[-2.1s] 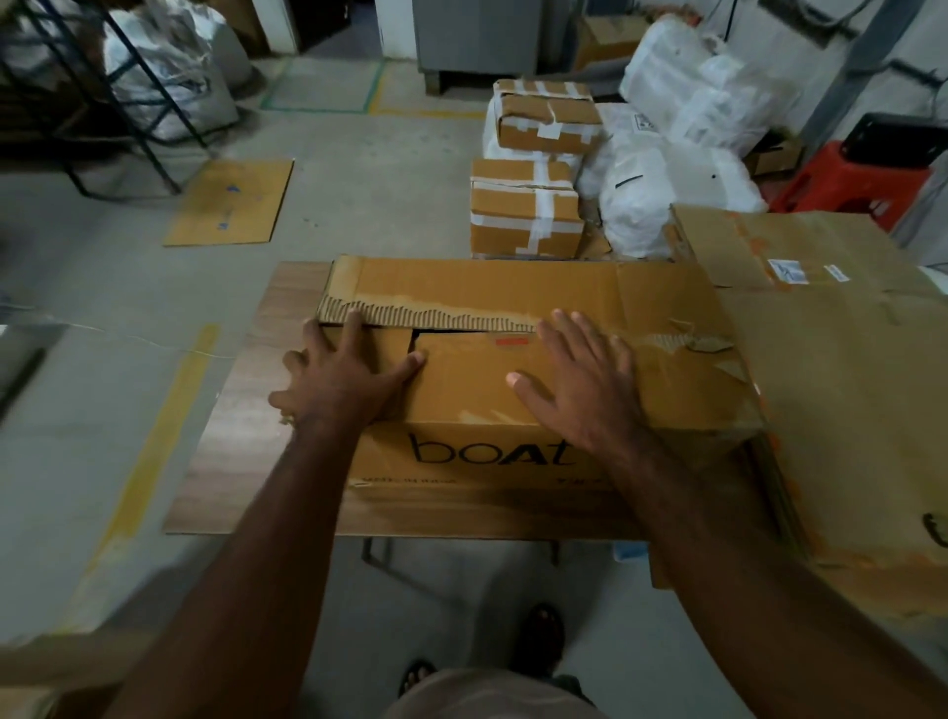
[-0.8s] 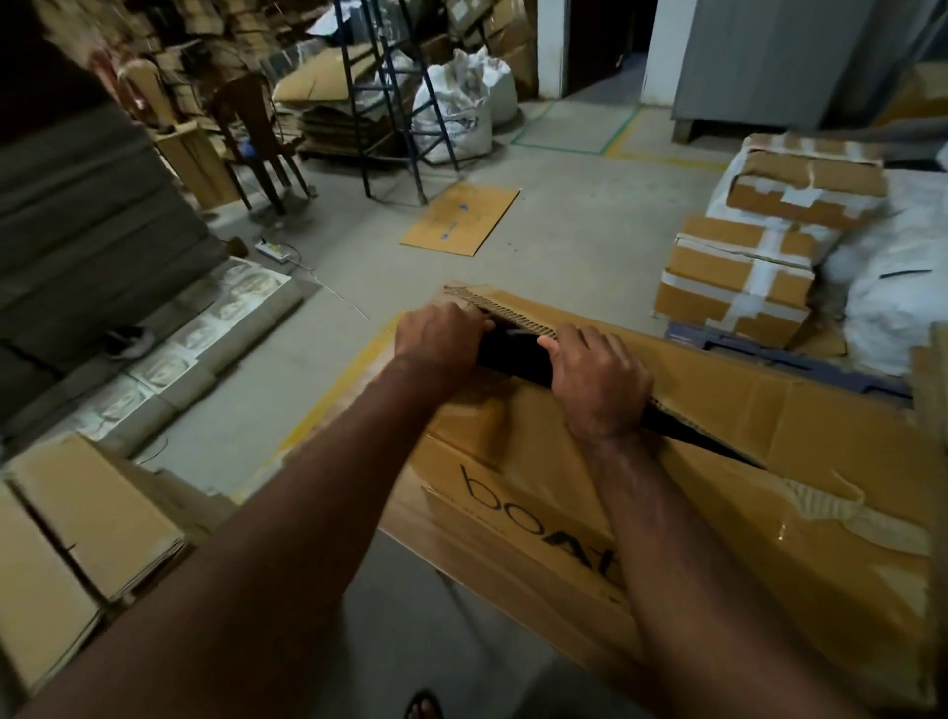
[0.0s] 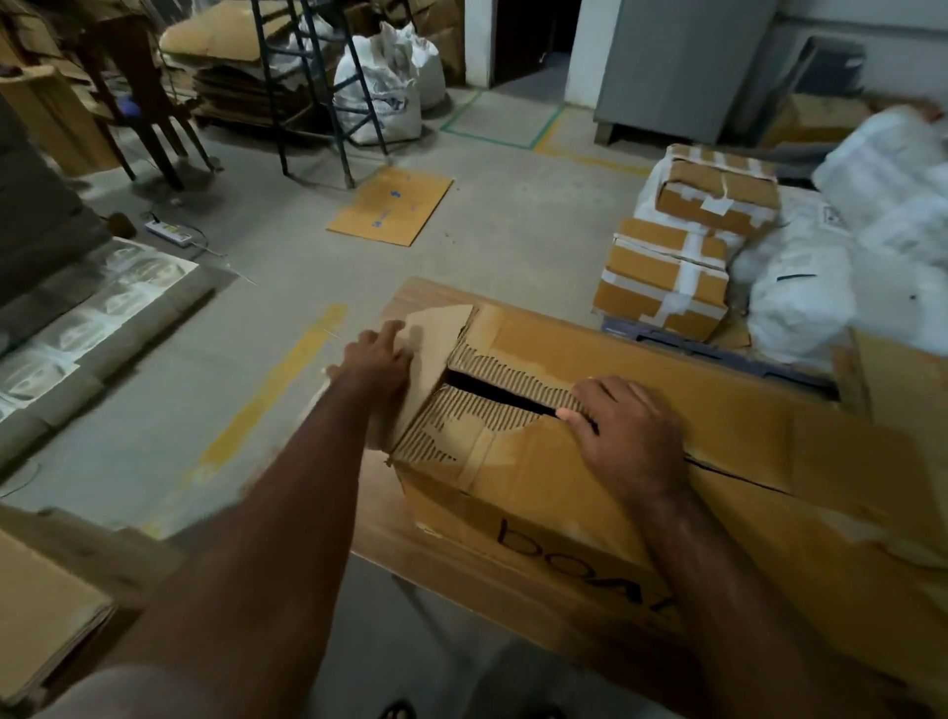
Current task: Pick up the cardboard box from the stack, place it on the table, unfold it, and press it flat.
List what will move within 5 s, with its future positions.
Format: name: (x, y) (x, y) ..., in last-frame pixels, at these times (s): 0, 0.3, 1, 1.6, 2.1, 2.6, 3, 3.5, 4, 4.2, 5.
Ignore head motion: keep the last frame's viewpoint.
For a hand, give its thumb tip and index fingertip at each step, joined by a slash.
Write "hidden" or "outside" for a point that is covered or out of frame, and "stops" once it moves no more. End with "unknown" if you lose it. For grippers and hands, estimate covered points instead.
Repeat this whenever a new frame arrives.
brown boAt cardboard box with red mark: (622, 474) (637, 485) (576, 535) (577, 481) (619, 484) (613, 471) (635, 482) (629, 448) (607, 452) (607, 448) (589, 530)
left hand: (412, 346)/(394, 333) (457, 344)/(463, 349) (450, 534)/(480, 413) (447, 485)/(434, 381) (607, 465)/(564, 407) (572, 455)/(544, 389) (569, 458)/(558, 377) (573, 468)/(563, 390) (586, 453)/(565, 389) (590, 461)/(567, 406) (489, 478)/(490, 449)
right hand: (573, 404)/(584, 392) (563, 409)/(570, 396) (505, 599)/(573, 505) (486, 521)/(548, 459) (750, 493)/(819, 458) (828, 549)/(933, 520) (686, 481)/(731, 431) (664, 376)/(709, 300) (649, 376)/(685, 314) (633, 404)/(668, 336) (708, 568)/(752, 543)

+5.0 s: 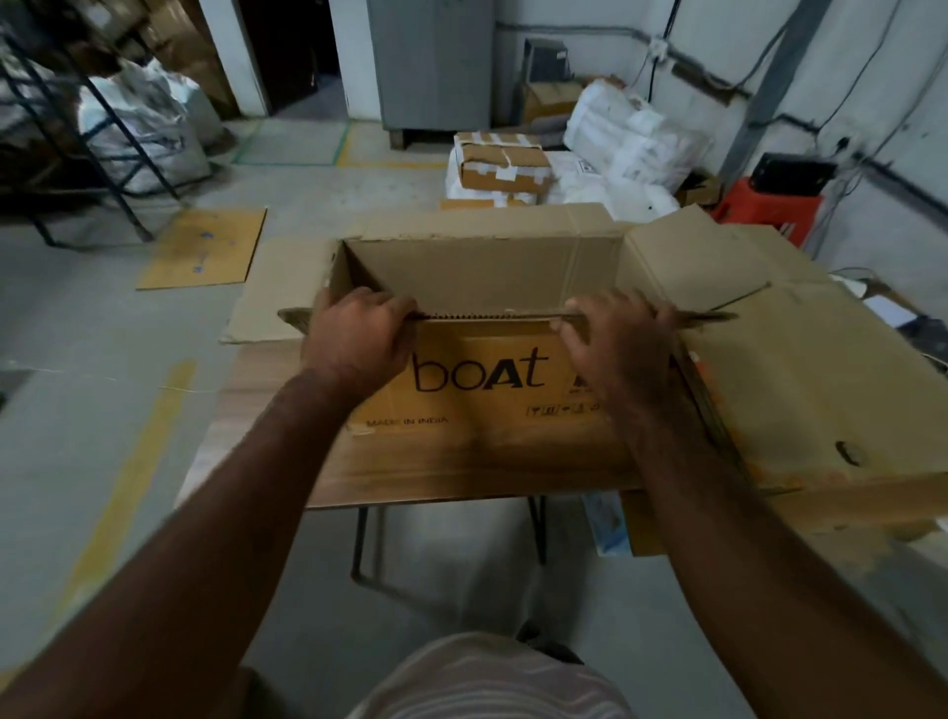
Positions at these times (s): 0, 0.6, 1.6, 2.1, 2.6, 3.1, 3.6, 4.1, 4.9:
brown boAt cardboard box with red mark: (489, 334) (508, 317) (492, 301) (495, 312) (486, 301) (481, 304) (473, 308) (490, 311) (491, 321)
left hand: (413, 321)/(406, 312) (393, 348)/(327, 307) (398, 275)/(365, 249) (399, 283)/(368, 262) (467, 418)/(463, 323) (461, 379)/(461, 325) (480, 309)/(476, 228) (470, 325)/(495, 262) (463, 328)/(491, 266)
right hand: (560, 323)/(577, 301) (583, 334)/(663, 298) (575, 267)/(604, 242) (579, 278)/(605, 260) (489, 413)/(494, 318) (507, 379)/(500, 322) (495, 246)/(509, 211) (519, 300)/(533, 262) (666, 353)/(669, 317)

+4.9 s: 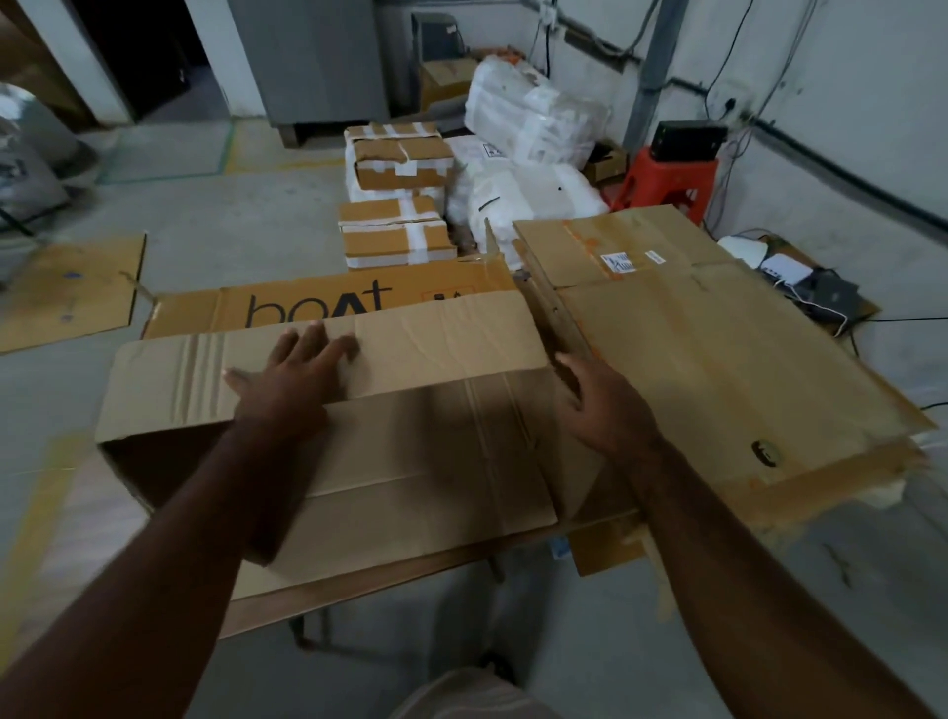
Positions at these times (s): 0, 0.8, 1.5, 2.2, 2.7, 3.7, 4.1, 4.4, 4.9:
brown boAt cardboard box with red mark: (355, 400) (394, 399) (281, 416) (274, 460) (243, 463) (275, 435) (340, 414) (363, 422) (349, 433)
left hand: (327, 410)/(348, 331) (212, 444)/(150, 381) (58, 470)/(23, 481) (77, 534)/(52, 538) (4, 503)/(71, 526) (269, 648)/(279, 581) (408, 609)/(404, 540) (357, 550)/(340, 515) (285, 604)/(241, 566)
right hand: (562, 405)/(563, 358) (366, 337)/(372, 298) (241, 385)/(254, 332) (223, 514)/(241, 474) (210, 506)/(214, 463) (346, 447)/(355, 412) (450, 467)/(458, 406) (458, 509)/(495, 459) (466, 516)/(498, 466)

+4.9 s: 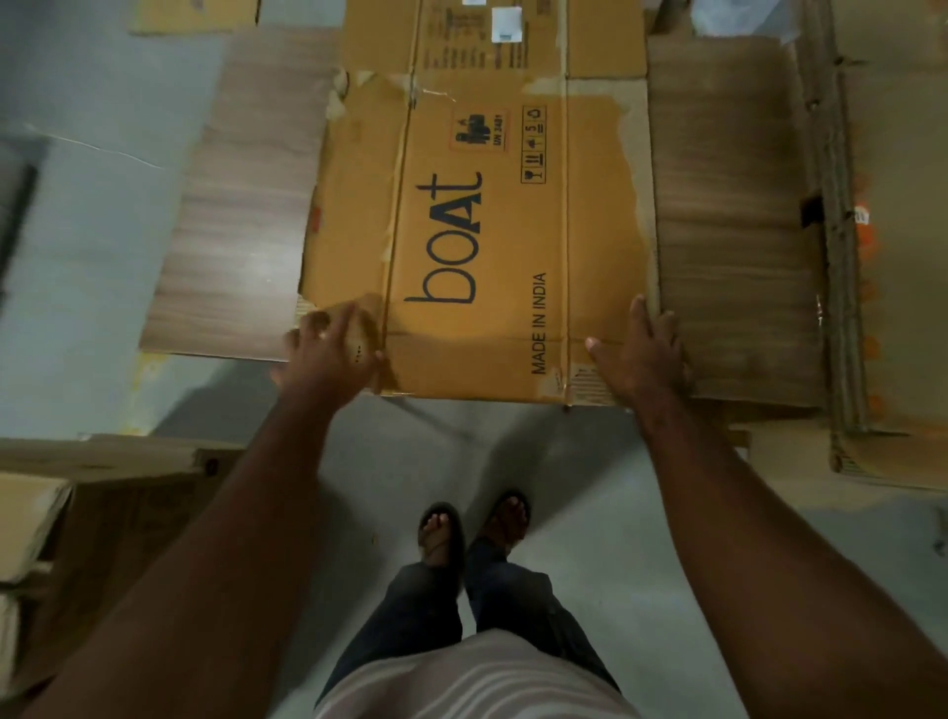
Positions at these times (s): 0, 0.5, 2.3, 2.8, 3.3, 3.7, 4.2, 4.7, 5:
brown boAt cardboard box with red mark: (481, 193) (448, 245) hidden hidden outside outside outside outside outside
left hand: (380, 355)/(343, 305) (295, 355)/(277, 369) unknown
right hand: (588, 338)/(645, 295) (576, 376)/(626, 372) unknown

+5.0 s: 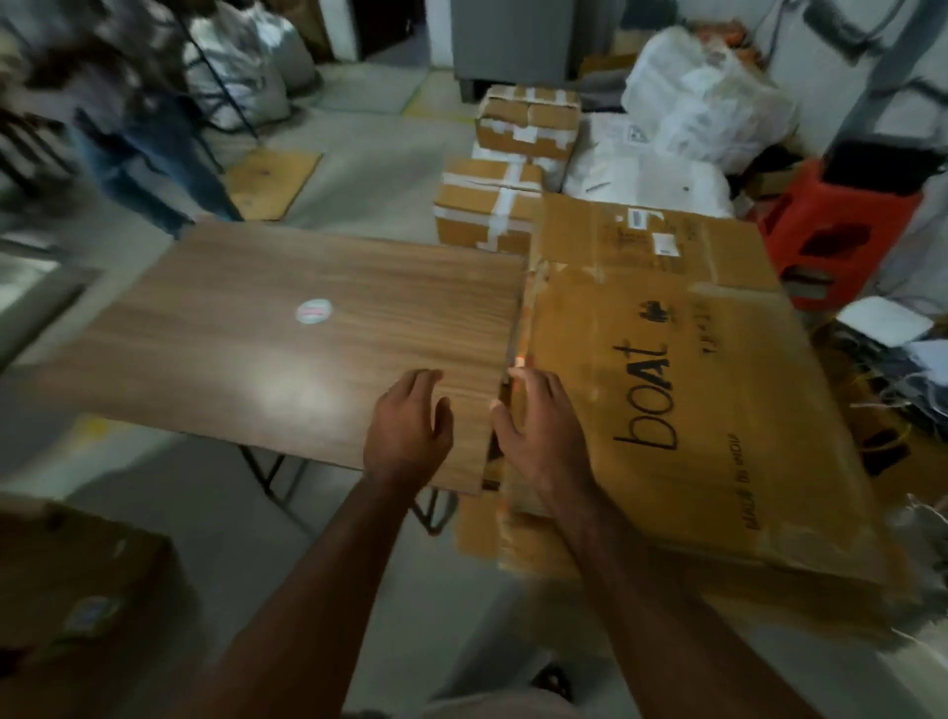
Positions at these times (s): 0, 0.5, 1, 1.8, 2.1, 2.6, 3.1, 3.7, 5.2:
brown boAt cardboard box with large white label: hidden outside outside hidden outside hidden outside (43, 287) (203, 267)
left hand: (447, 400)/(440, 380) outside outside unknown
right hand: (496, 402)/(512, 374) outside outside unknown

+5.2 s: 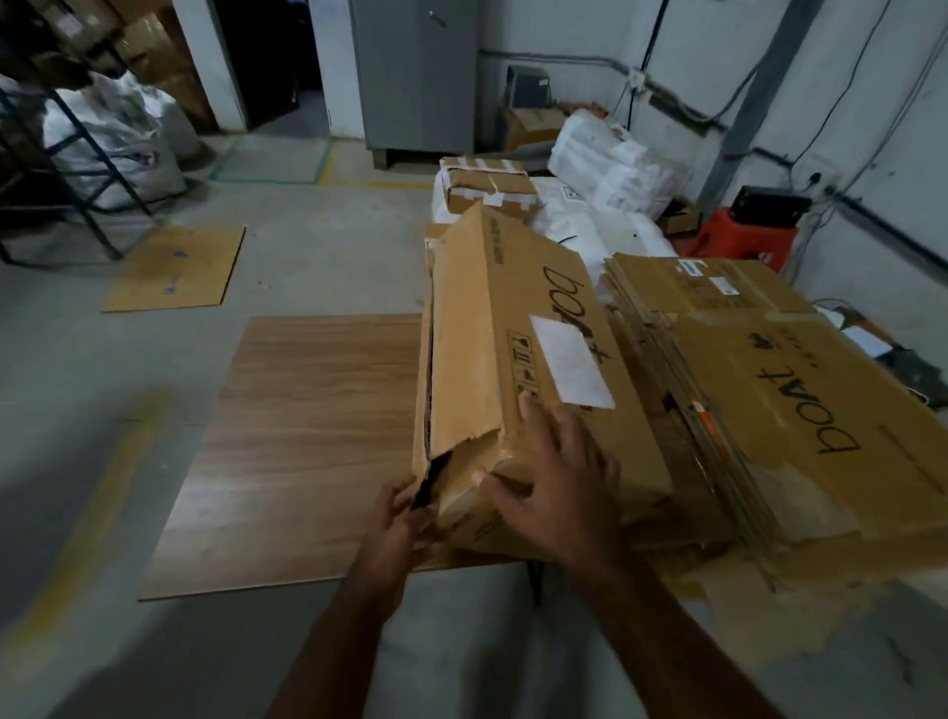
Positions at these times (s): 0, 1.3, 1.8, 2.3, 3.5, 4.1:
brown boAt cardboard box with large white label: (526, 378) (515, 374) (501, 381) (475, 379) (478, 370) (466, 375)
left hand: (429, 509)/(424, 485) (477, 483)/(464, 471) unknown
right hand: (482, 469)/(529, 386) (543, 434)/(587, 382) (462, 498)/(478, 413) (444, 500)/(453, 421) (437, 405)/(481, 409) (462, 373)/(507, 340)

